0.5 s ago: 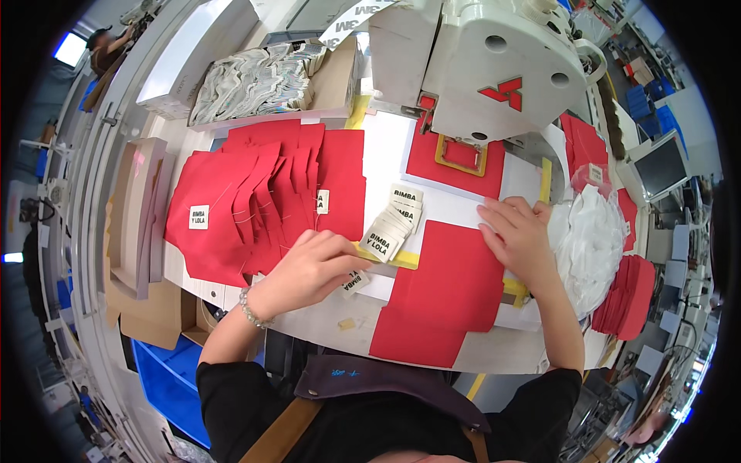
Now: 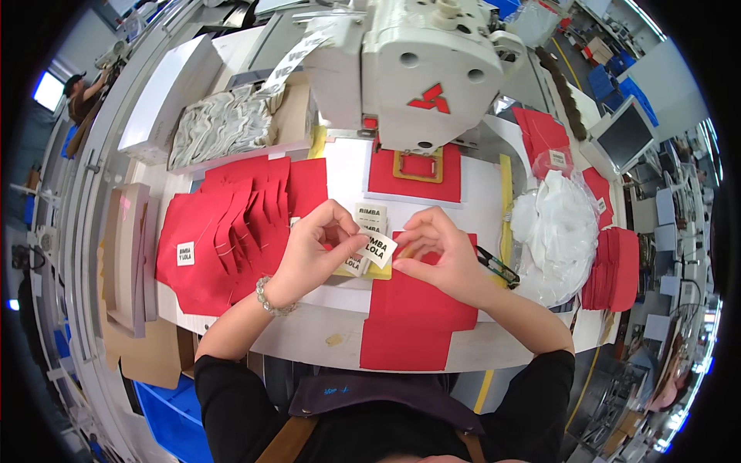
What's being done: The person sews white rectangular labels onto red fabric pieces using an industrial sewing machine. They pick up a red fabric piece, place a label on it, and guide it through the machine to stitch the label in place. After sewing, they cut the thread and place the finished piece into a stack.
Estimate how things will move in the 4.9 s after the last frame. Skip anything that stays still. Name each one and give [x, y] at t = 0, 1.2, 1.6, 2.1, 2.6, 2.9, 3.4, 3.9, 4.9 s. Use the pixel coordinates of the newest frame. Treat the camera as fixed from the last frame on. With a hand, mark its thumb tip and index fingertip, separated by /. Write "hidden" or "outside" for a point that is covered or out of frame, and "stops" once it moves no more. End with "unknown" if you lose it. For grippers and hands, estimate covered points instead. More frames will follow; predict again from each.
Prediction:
white BIMBA Y LOLA label: [377, 247] [417, 172] stops
red fabric piece: [416, 172] [417, 183] [418, 184] [411, 184] stops
left hand: [363, 241]/[352, 239] [402, 221]/[405, 175] [393, 210]/[399, 170] [389, 208]/[388, 157] [395, 207]/[385, 158] stops
right hand: [396, 264]/[409, 233] [424, 163]/[423, 161] [429, 176]/[428, 167] [425, 196]/[415, 177] [426, 194]/[413, 176] [428, 188]/[414, 177] [426, 190]/[413, 175] [427, 192]/[412, 175] [431, 196]/[410, 174]

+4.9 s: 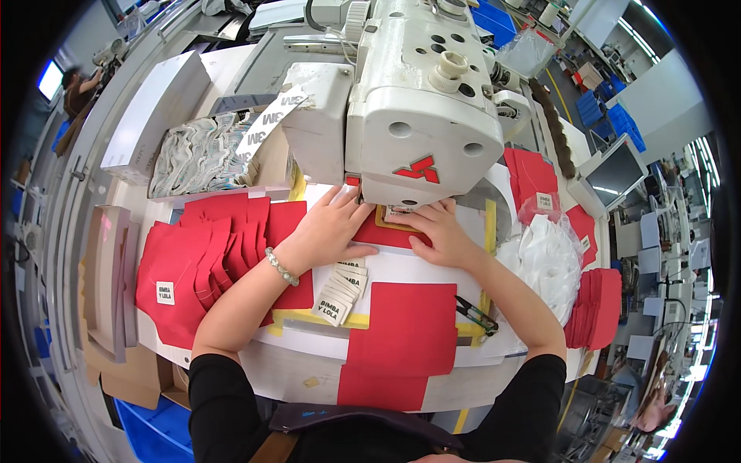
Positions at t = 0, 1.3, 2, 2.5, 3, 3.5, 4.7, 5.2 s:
white BIMBA Y LOLA label: [398, 213] [395, 215] [388, 207] [386, 206] [385, 210] [377, 211] [386, 218] [386, 215]
red fabric piece: [391, 228] [391, 229] [387, 218] [387, 215] [382, 219] [374, 221] [384, 229] [385, 226]
left hand: [376, 251]/[369, 199] [372, 252]/[371, 203] [362, 222]/[360, 198] [353, 219]/[353, 205] [341, 221]/[348, 208] [328, 219]/[340, 202] [369, 229]/[385, 221] [366, 227]/[380, 217]
right hand: [414, 241]/[393, 219] [414, 244]/[396, 222] [414, 229]/[396, 208] [419, 227]/[410, 214] [418, 239]/[403, 227] [408, 244]/[393, 218] [413, 237]/[400, 216] [407, 236]/[394, 214]

